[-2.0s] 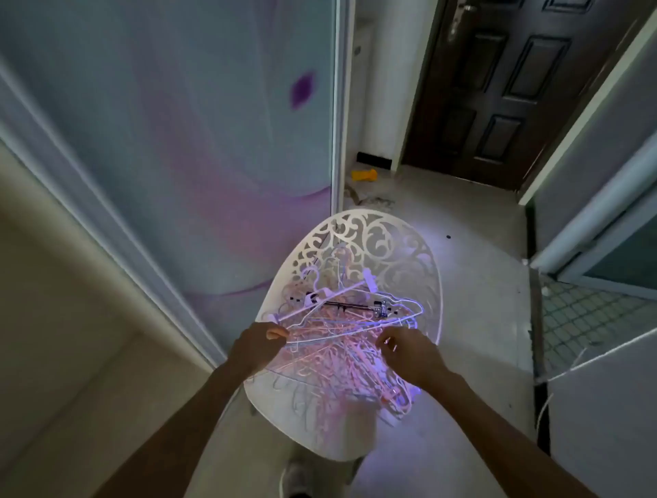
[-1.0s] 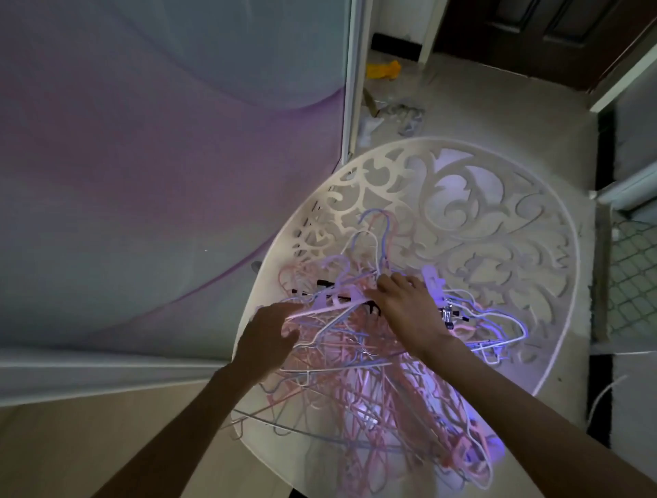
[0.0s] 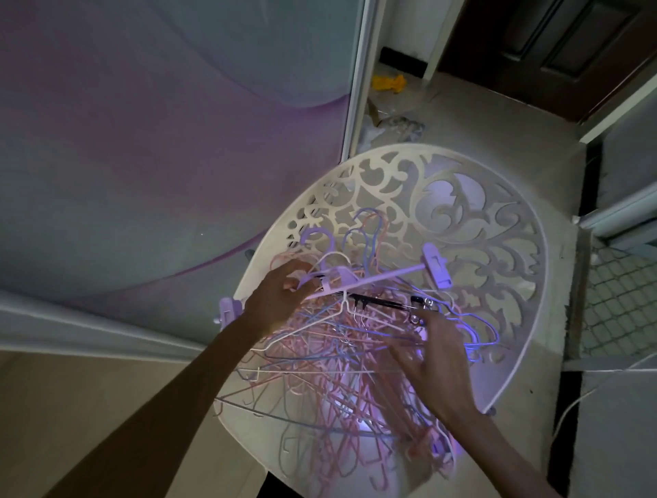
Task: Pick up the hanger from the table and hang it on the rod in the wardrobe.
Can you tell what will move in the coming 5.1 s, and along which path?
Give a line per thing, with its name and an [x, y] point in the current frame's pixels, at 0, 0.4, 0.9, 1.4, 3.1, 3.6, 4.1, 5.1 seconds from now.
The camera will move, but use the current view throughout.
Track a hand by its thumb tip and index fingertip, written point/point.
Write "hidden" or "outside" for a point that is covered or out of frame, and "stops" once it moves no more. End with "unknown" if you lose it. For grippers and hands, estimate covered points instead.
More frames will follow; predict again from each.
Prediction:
purple plastic clip hanger: [341, 286] [323, 282] [279, 266] [266, 297] outside hidden hidden hidden
white wire hanger: [346, 334] [355, 334] [355, 327] [359, 347] outside hidden hidden hidden
left hand: [321, 278]/[318, 271] [304, 274]/[295, 259] [252, 271]/[255, 282] [241, 301]/[243, 304] outside unknown
right hand: [391, 338]/[408, 318] [382, 315]/[373, 315] [366, 299]/[361, 306] [359, 306]/[367, 322] [525, 478]/outside unknown

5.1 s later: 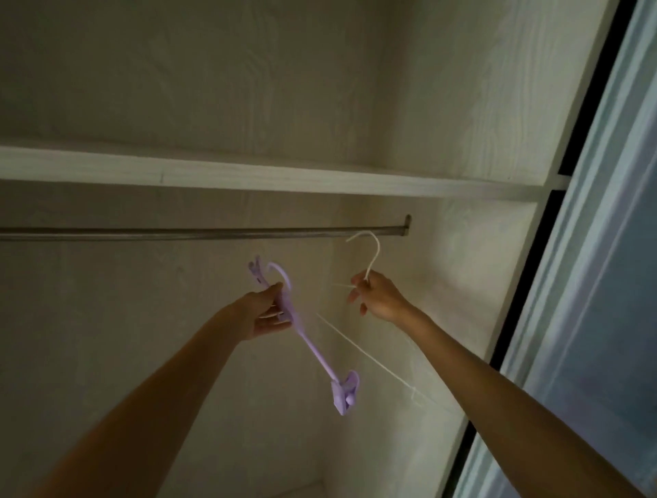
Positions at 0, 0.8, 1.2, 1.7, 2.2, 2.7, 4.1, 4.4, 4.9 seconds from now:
purple plastic clip hanger: [297, 323] [298, 306] [307, 310] [329, 317] [355, 304] [362, 271] [376, 261] [387, 270] [387, 270]
white wire hanger: [375, 329] [346, 312] [386, 310] [410, 309] [408, 304] [408, 304] [408, 304] [408, 304] hidden
left hand: [282, 287]/[289, 302] [292, 263]/[295, 279] [301, 267]/[303, 282] [321, 272]/[321, 286] [345, 261]/[348, 279] [307, 233]/[312, 227] [309, 243]/[313, 232] [355, 321]/[362, 305] outside
right hand: [359, 282]/[352, 283] [338, 245]/[349, 223] [375, 248]/[377, 225] [401, 249]/[396, 214] [350, 306]/[345, 292] [366, 274]/[364, 270] [383, 271]/[373, 251] [413, 368]/[396, 355] outside

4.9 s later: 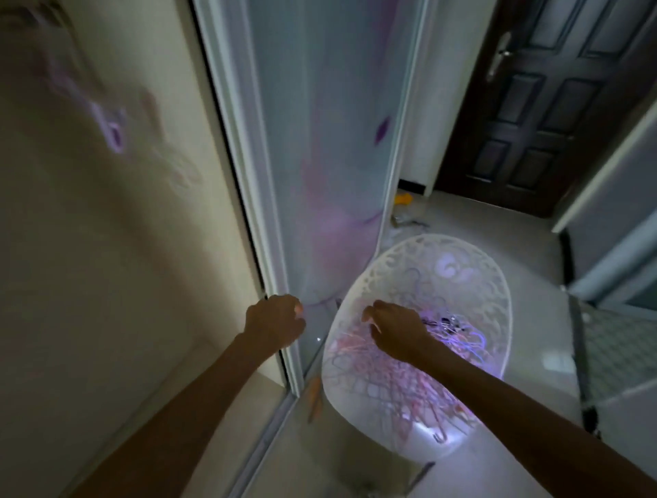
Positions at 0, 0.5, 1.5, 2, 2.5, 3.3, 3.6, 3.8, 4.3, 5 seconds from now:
pink wire hanger: hidden hidden hidden hidden hidden hidden hidden [419, 335] [422, 332] [415, 321]
blue wire hanger: hidden hidden [436, 348] [449, 338] [440, 355] [451, 360] [441, 352] [438, 349] [445, 345] [437, 318]
left hand: [301, 316]/[301, 306] [376, 348]/[377, 348] [373, 341]/[363, 324] [416, 334]/[409, 314] [378, 338]/[377, 319] [362, 352]/[358, 354] [363, 352]/[359, 353] [363, 352]/[360, 354] [363, 347]/[357, 345] [369, 335]/[364, 338]
right hand: [372, 320]/[363, 312] [452, 348]/[443, 341] [447, 327]/[443, 308] [451, 320]/[458, 297] [450, 333]/[453, 338] [456, 335]/[445, 329] [442, 330]/[443, 333] [428, 319]/[441, 327] [437, 320]/[446, 330] [425, 300]/[432, 309]

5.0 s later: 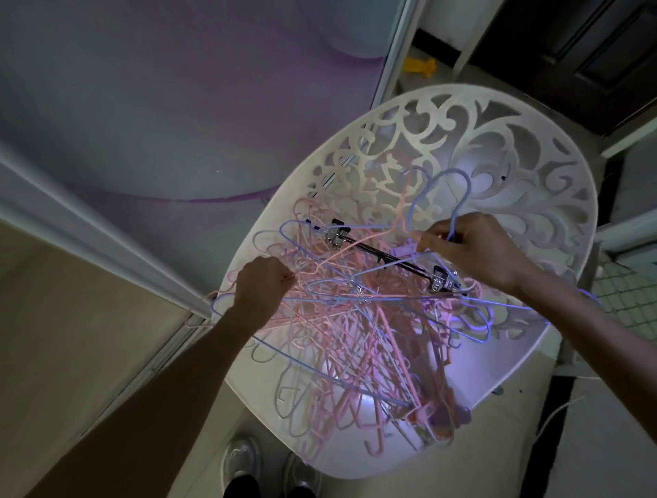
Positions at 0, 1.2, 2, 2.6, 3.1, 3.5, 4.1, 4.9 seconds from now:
pink wire hanger: [385, 267] [400, 268] hidden hidden hidden hidden hidden hidden
blue wire hanger: [431, 277] [434, 307] hidden hidden hidden hidden hidden hidden
left hand: [296, 274]/[288, 276] [246, 236]/[244, 219] unknown
right hand: [417, 234]/[427, 255] [422, 232]/[441, 267] unknown

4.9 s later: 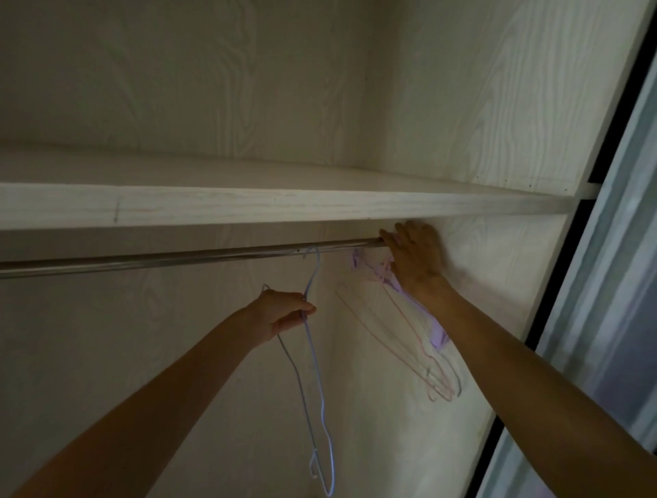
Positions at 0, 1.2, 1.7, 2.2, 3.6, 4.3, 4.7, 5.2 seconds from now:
blue wire hanger: [305, 365] [356, 343] [368, 322] [388, 329] hidden hidden hidden hidden
left hand: [312, 309]/[309, 301] [273, 258]/[292, 235] [277, 258]/[293, 233] [280, 269]/[292, 230] outside outside outside outside
right hand: [389, 261]/[384, 226] [356, 305]/[358, 308] [366, 267]/[365, 246] [383, 276]/[390, 244] outside outside outside outside

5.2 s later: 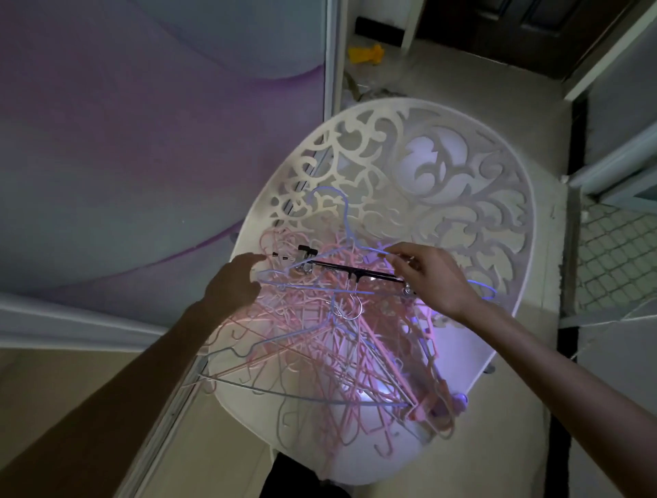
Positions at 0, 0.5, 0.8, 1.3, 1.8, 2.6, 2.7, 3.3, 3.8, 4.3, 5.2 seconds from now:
blue wire hanger: [359, 274] [353, 238] [368, 223] [325, 304] [264, 315] [334, 359] [307, 400] hidden hidden hidden hidden
black metal clip hangers: [355, 271] [355, 271] [355, 271] [355, 271] [351, 270] [384, 308] [386, 337] hidden hidden hidden hidden
left hand: [254, 283]/[262, 257] [262, 263]/[264, 262] [272, 256]/[276, 253] [322, 270]/[332, 262] [270, 298]/[275, 302] [312, 298]/[317, 296] [300, 311]/[308, 305] unknown
right hand: [390, 254]/[382, 253] [377, 206]/[372, 204] [383, 181]/[383, 186] [369, 268]/[357, 274] [366, 271]/[366, 268] [399, 328]/[392, 339] [393, 355]/[391, 372] unknown

